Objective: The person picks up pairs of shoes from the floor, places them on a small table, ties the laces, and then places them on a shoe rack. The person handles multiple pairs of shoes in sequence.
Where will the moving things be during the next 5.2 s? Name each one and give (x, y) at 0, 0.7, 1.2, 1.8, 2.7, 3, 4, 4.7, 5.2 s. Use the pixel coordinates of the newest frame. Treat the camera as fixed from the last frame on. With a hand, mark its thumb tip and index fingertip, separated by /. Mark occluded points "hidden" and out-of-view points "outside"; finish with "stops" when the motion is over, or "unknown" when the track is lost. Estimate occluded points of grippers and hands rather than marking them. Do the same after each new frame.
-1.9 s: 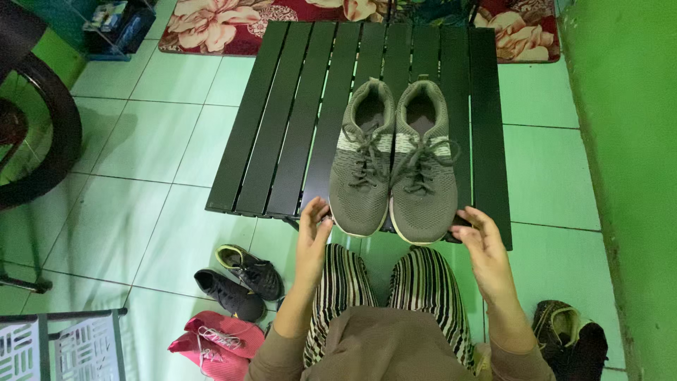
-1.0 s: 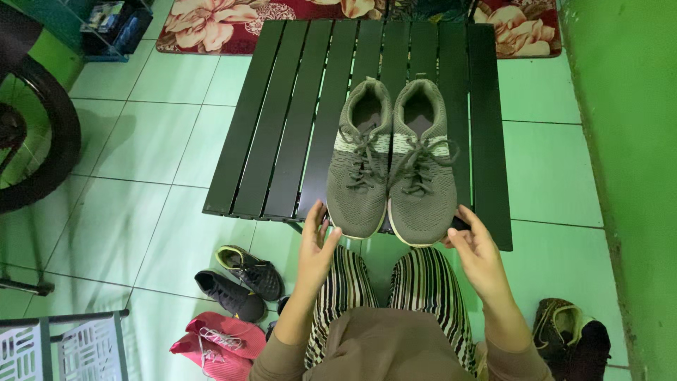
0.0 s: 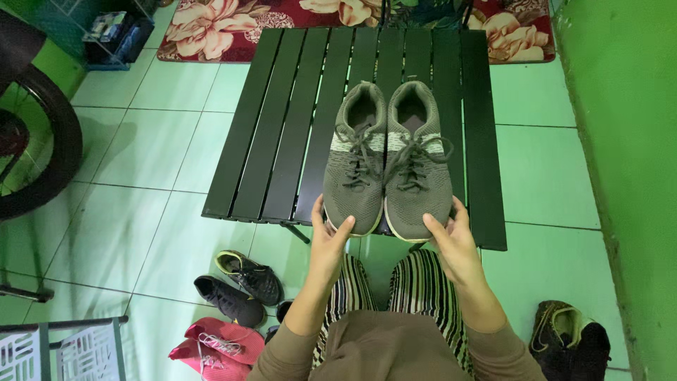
gray knit sneaker: (355, 162) (332, 152) (272, 182) (224, 218) (163, 308) (135, 363) outside outside outside
gray knit sneaker: (417, 164) (396, 149) (333, 169) (284, 192) (219, 246) (187, 289) (85, 376) outside outside
left hand: (350, 218)/(324, 193) (335, 222)/(304, 194) (286, 252)/(251, 228) (253, 286)/(214, 266) (226, 355)/(176, 352) outside outside outside outside
right hand: (430, 217)/(444, 196) (410, 217)/(429, 181) (357, 230)/(372, 192) (321, 247)/(329, 205) (279, 282)/(275, 237) (255, 309)/(243, 264) (173, 372)/(163, 324) (162, 378)/(147, 333) outside/(128, 351)

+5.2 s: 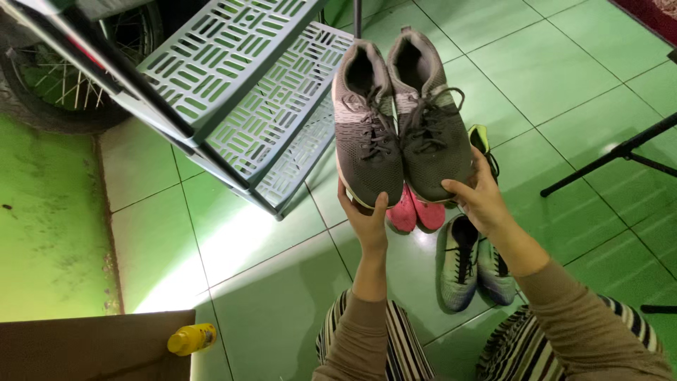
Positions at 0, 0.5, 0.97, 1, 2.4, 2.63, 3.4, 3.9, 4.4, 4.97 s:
gray knit sneaker: (366, 127) (346, 128) (323, 140) (319, 142) (196, 131) (196, 129) (197, 121) (157, 70) stops
gray knit sneaker: (429, 120) (405, 118) (383, 120) (378, 120) (204, 41) (205, 40) (221, 43) stops
left hand: (384, 193)/(345, 173) (367, 194)/(324, 178) (339, 202)/(296, 186) (337, 203)/(294, 187) (273, 193)/(229, 190) (274, 191)/(229, 188) (275, 183)/(224, 175) (293, 198)/(247, 188) (293, 200)/(249, 188) (295, 203)/(254, 186)
right hand: (447, 184)/(462, 145) (423, 183)/(439, 140) (397, 174)/(409, 138) (395, 174)/(406, 138) (242, 52)/(237, 41) (233, 47)/(237, 36) (284, 154)/(279, 150) (218, 69)/(220, 84) (210, 65)/(215, 80) (198, 74)/(207, 82)

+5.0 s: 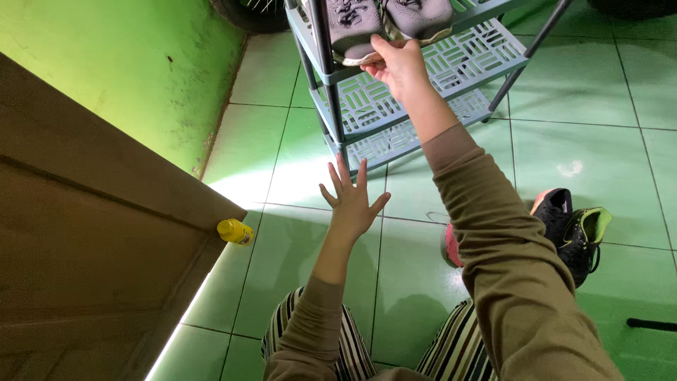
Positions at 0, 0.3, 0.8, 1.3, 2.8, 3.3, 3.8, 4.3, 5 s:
gray knit sneaker: (352, 21) (349, 36) stops
gray knit sneaker: (419, 13) (419, 13) (417, 13) (414, 12) (385, 14) stops
left hand: (390, 196)/(362, 161) (388, 197)/(365, 158) (386, 199)/(364, 159) (388, 201)/(365, 161) (424, 203)/(401, 160) (442, 243)/(426, 196) (517, 321)/(527, 266) (534, 320)/(547, 274) (552, 338)/(576, 292)
right hand: (374, 35)/(375, 45) (431, 17)/(459, 27) (427, 20)/(445, 12) (426, 18)/(441, 10) (455, 174)/(509, 146) (515, 211)/(578, 185) outside outside outside

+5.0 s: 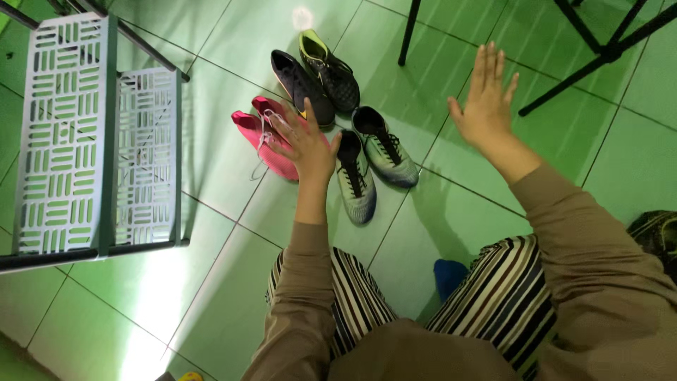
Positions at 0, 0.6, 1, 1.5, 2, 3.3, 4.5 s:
green and blue soccer shoe with black laces: (354, 178) (354, 178) (359, 179) (371, 118) (378, 83) outside outside
green and blue soccer shoe with black laces: (385, 147) (385, 147) (385, 147) (385, 147) (385, 147) (385, 147) (396, 136)
left hand: (342, 134)/(304, 100) (345, 142)/(305, 104) (336, 149)/(300, 110) (366, 148)/(318, 117) (380, 124)/(371, 115) (365, 149)/(339, 123) (370, 149)/(337, 129)
right hand: (451, 101)/(485, 48) (381, 141)/(383, 116) (362, 173)/(354, 161) (377, 108)/(371, 97) (407, 106)/(414, 111) outside (387, 155)/(384, 156)

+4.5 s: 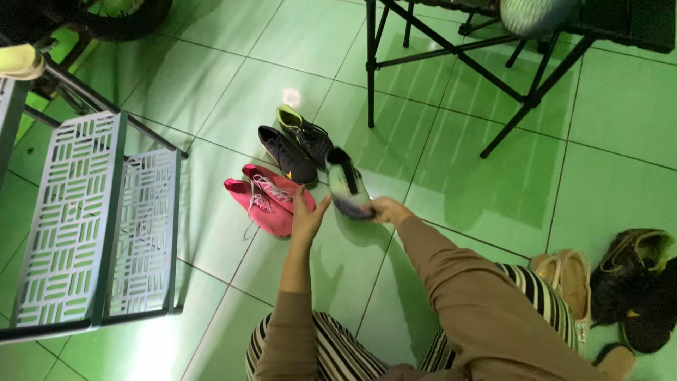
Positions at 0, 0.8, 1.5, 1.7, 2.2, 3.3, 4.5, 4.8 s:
green and blue soccer shoe with black laces: (534, 13) outside outside outside outside outside outside outside
green and blue soccer shoe with black laces: (348, 184) (381, 6) outside outside outside outside outside outside
left hand: (329, 198)/(300, 184) (381, 75)/(353, 52) (402, 24)/(406, 5) (404, 24)/(398, 6) (410, 34)/(382, 3) (427, 34)/(405, 4) (423, 37)/outside (421, 37)/(403, 1)
right hand: (349, 203)/(348, 205) (491, 34)/(529, 15) (463, 55)/outside (466, 53)/outside (453, 48)/outside (453, 48)/outside (462, 36)/outside (462, 37)/outside

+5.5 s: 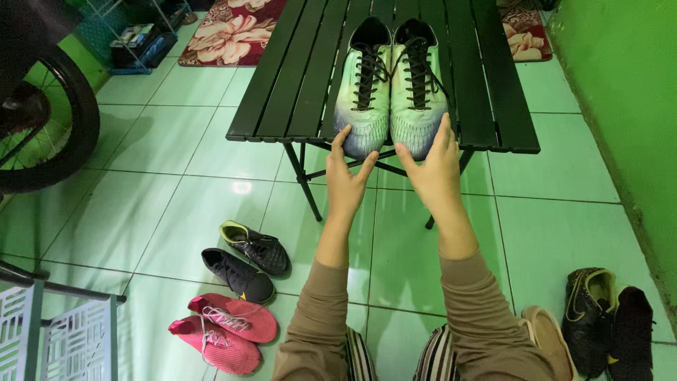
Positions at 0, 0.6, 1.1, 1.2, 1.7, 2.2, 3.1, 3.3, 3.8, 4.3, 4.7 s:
green and blue soccer shoe with black laces: (418, 88) (418, 90) (416, 90) (416, 90) (416, 91) (412, 91) (404, 82) (391, 87) (322, 111) (193, 140) (42, 190)
green and blue soccer shoe with black laces: (363, 88) (363, 89) (360, 89) (360, 89) (359, 90) (355, 91) (341, 94) (329, 103) (257, 132) (112, 171) outside
left hand: (376, 155)/(346, 127) (372, 153)/(343, 129) (359, 150)/(317, 132) (353, 149)/(315, 136) (353, 145)/(333, 135) (354, 150)/(328, 129) (354, 160)/(313, 131) (346, 166)/(303, 143) (291, 191)/(240, 182) (182, 223)/(117, 220) (80, 283)/outside
right hand: (397, 148)/(449, 114) (397, 150)/(449, 114) (405, 146)/(450, 113) (420, 144)/(459, 118) (424, 134)/(421, 127) (415, 141)/(415, 123) (413, 139)/(417, 110) (407, 142)/(404, 114) (350, 156)/(336, 135) (232, 181)/(220, 162) (116, 220)/(91, 201)

